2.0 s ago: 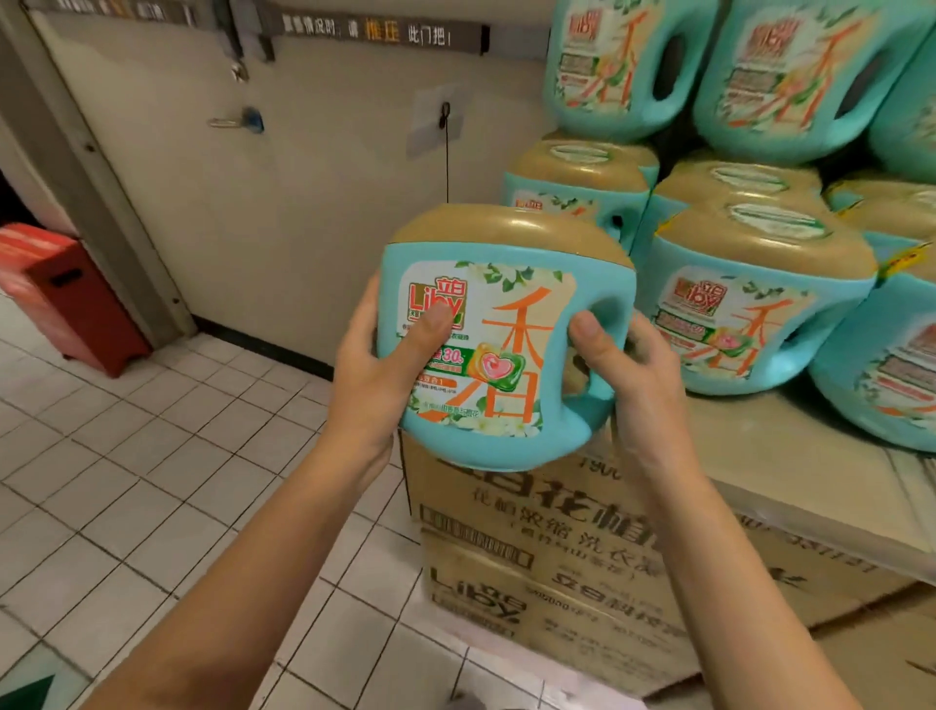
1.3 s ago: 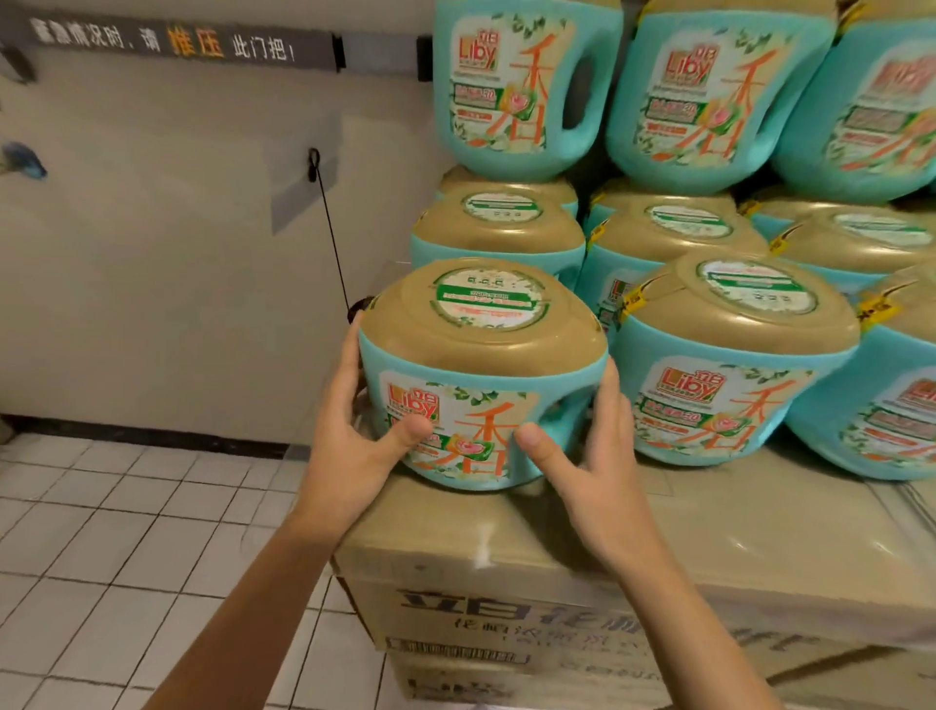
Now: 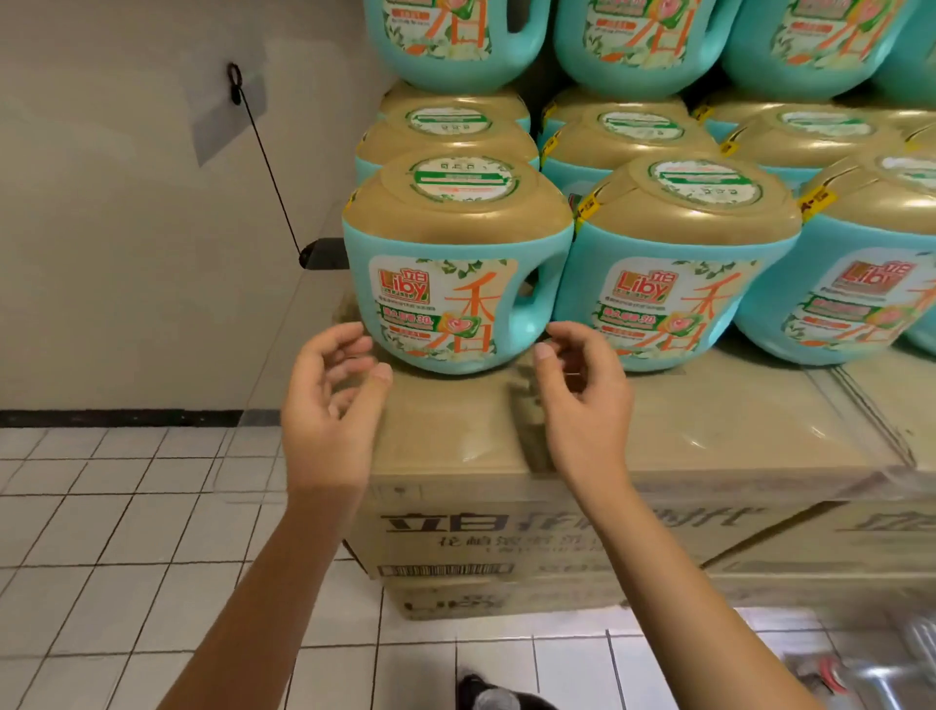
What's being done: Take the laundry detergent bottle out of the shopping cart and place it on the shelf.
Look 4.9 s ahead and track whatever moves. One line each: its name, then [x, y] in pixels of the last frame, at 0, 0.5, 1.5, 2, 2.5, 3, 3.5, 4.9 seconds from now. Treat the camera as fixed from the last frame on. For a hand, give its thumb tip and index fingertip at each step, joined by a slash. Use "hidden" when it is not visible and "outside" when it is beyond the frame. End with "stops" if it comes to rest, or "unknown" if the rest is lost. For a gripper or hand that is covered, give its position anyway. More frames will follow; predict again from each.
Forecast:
left hand: [393, 381]/[373, 333] [569, 704]/[587, 682] outside outside outside outside outside outside
right hand: [548, 357]/[548, 342] outside unknown

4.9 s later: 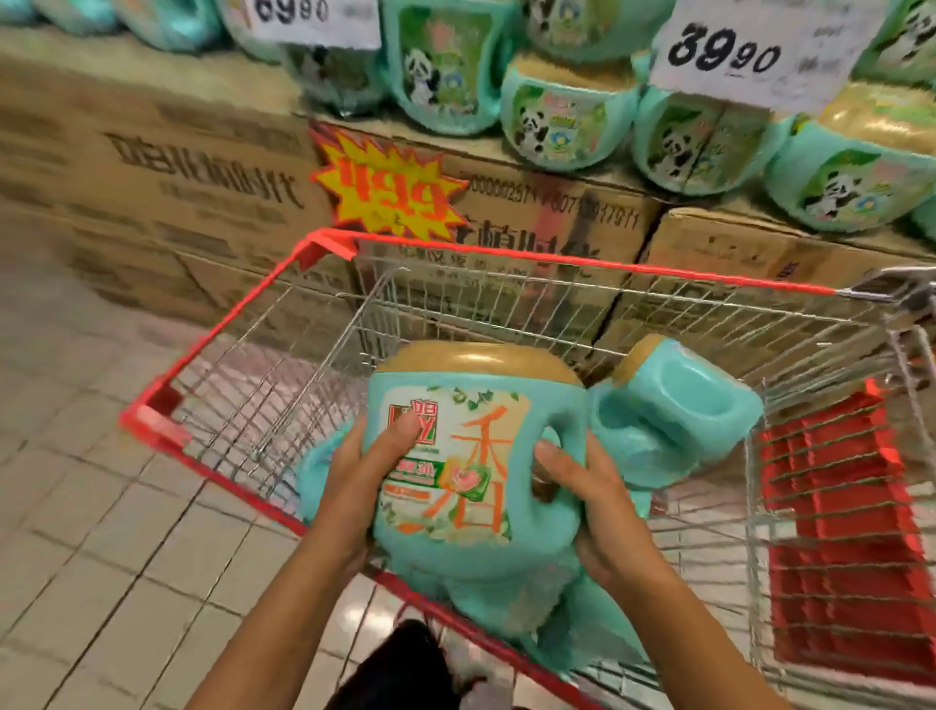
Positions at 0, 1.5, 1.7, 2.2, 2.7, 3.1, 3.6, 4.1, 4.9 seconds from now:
teal detergent bottle with gold lid: [480, 457] [41, 106] [107, 38] [210, 22] [253, 22] stops
left hand: [426, 432]/[429, 417] outside outside/[46, 2] [136, 13]/outside [209, 58]/outside [201, 48]/outside [241, 159]/[233, 123] [439, 351]/[443, 349] [425, 391]/[456, 379]
right hand: [525, 453]/[522, 414] [5, 88]/[77, 70] [67, 29]/outside [185, 38]/outside [223, 32]/[279, 19] [229, 53]/[268, 49] [301, 228]/[292, 204] [474, 411]/[493, 414] [459, 421]/[483, 436]

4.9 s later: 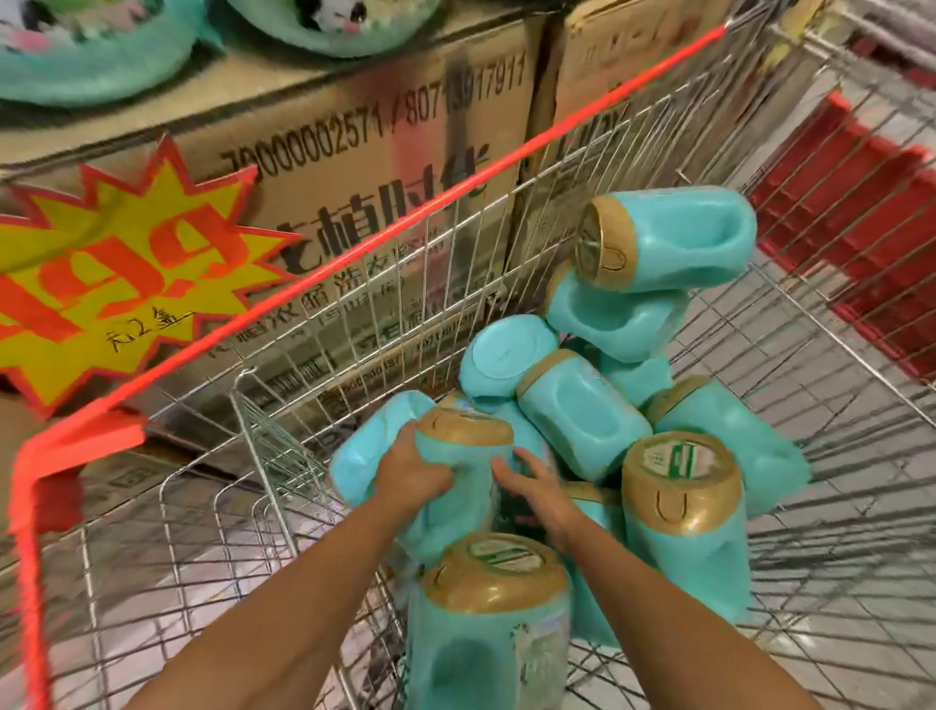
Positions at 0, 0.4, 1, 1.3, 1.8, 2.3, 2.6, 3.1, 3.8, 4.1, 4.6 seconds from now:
teal detergent bottle with gold lid: [456, 476] [434, 425] [271, 586] [115, 621] [80, 642] outside [44, 660] outside hidden hidden hidden
left hand: [441, 480]/[435, 426] [389, 445]/[401, 379] outside/[74, 565] outside unknown
right hand: [489, 463]/[508, 446] [473, 412]/[503, 370] [300, 693]/[329, 535] unknown

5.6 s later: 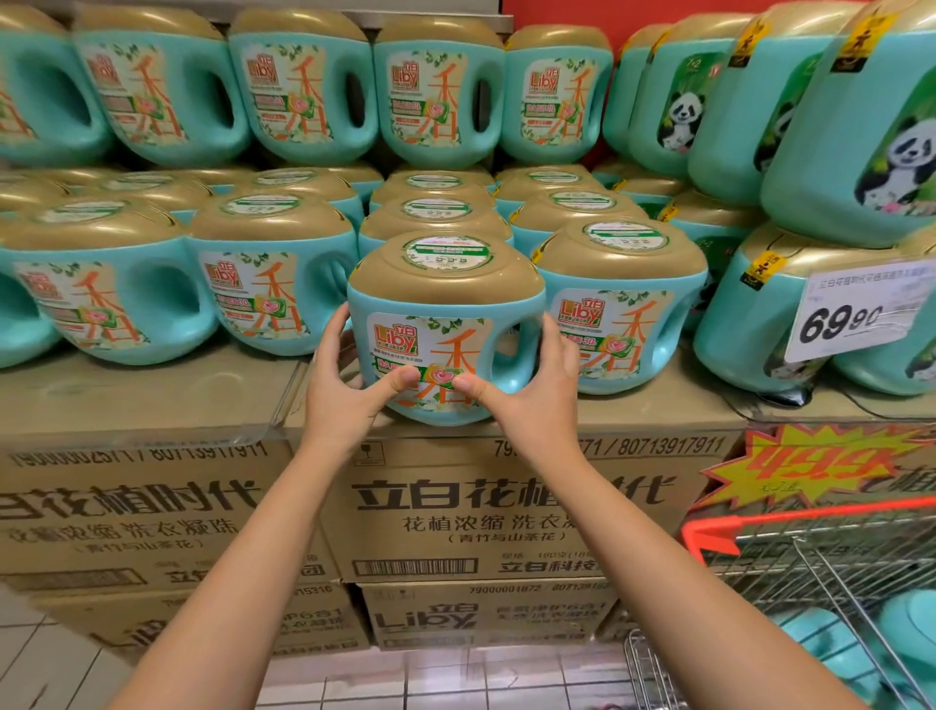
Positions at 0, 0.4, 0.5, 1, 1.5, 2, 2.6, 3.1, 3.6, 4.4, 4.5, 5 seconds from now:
left hand: [415, 370]/[355, 300] [418, 367]/[360, 315] [421, 363]/[359, 318] [571, 548]/[583, 522] outside outside outside outside outside outside outside outside
right hand: [451, 380]/[535, 311] [453, 368]/[543, 314] [455, 366]/[542, 315] [730, 574]/[730, 563] outside outside outside outside outside outside outside outside

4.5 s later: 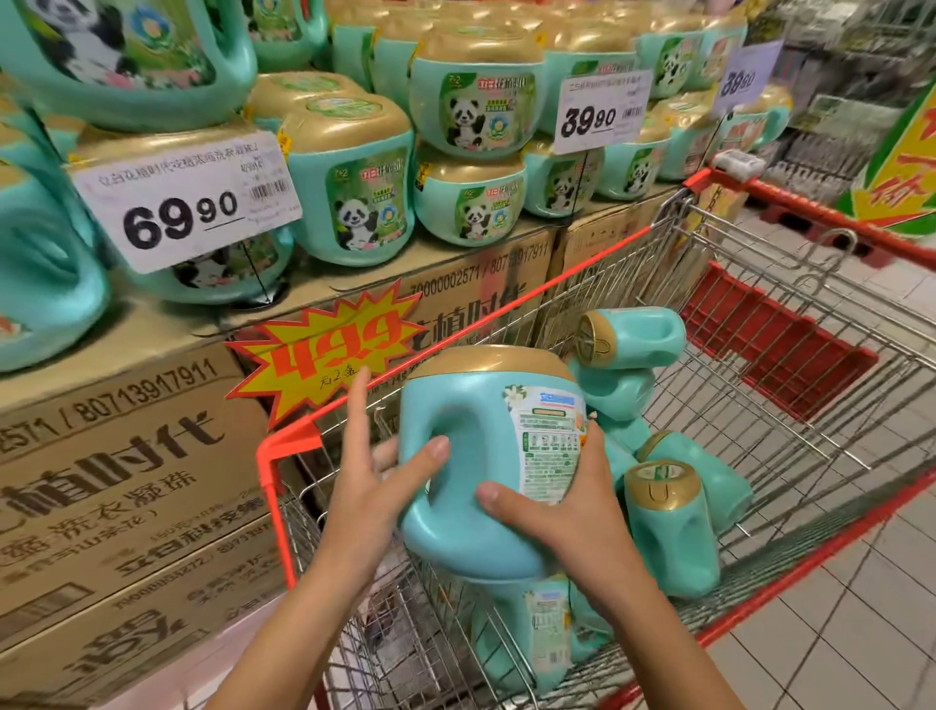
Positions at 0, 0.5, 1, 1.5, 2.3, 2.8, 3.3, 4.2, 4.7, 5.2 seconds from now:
teal detergent bottle with gold lid: [490, 461] [468, 483] [478, 477] [488, 492] [329, 564] outside outside outside outside outside
left hand: [446, 441]/[376, 363] [418, 459]/[469, 464] [467, 483]/[433, 411] [419, 490]/[421, 448] [256, 594]/[237, 540] outside unknown
right hand: [476, 513]/[549, 419] [490, 516]/[509, 418] [459, 520]/[500, 439] [551, 534]/[510, 484] [388, 510]/[384, 516] [108, 691]/outside outside outside outside outside

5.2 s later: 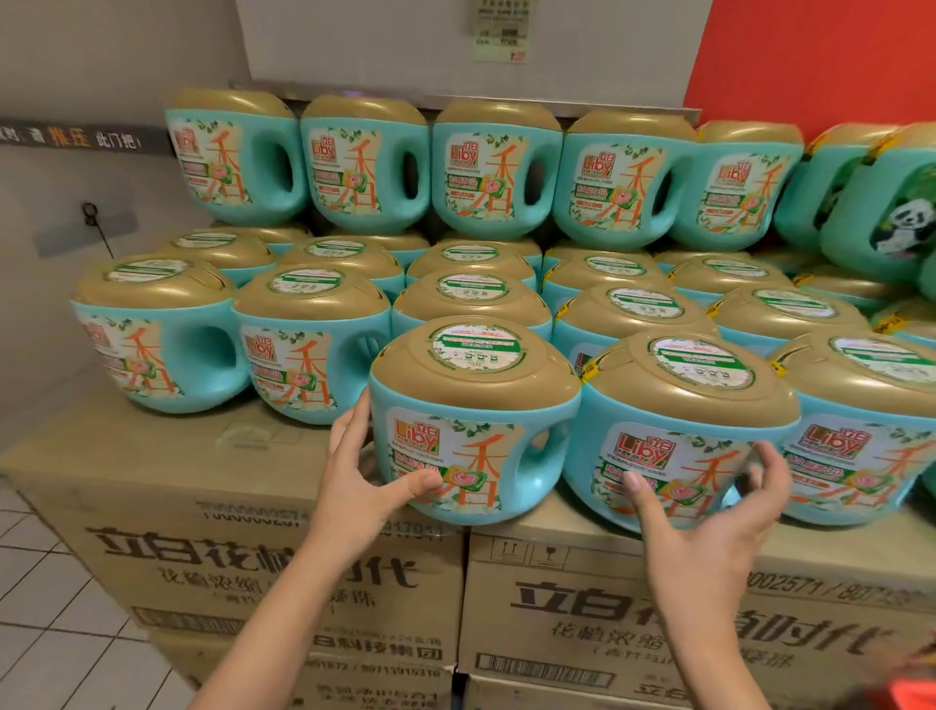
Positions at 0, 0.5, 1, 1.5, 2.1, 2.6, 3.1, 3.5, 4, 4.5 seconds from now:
teal detergent bottle with gold lid: [472, 420] [469, 410] [441, 403] stops
left hand: [444, 483]/[386, 381] [448, 468]/[380, 410] [571, 703]/[590, 680] outside outside outside outside outside outside outside
right hand: [629, 477]/[753, 445] [630, 477]/[752, 444] outside outside outside outside outside outside unknown

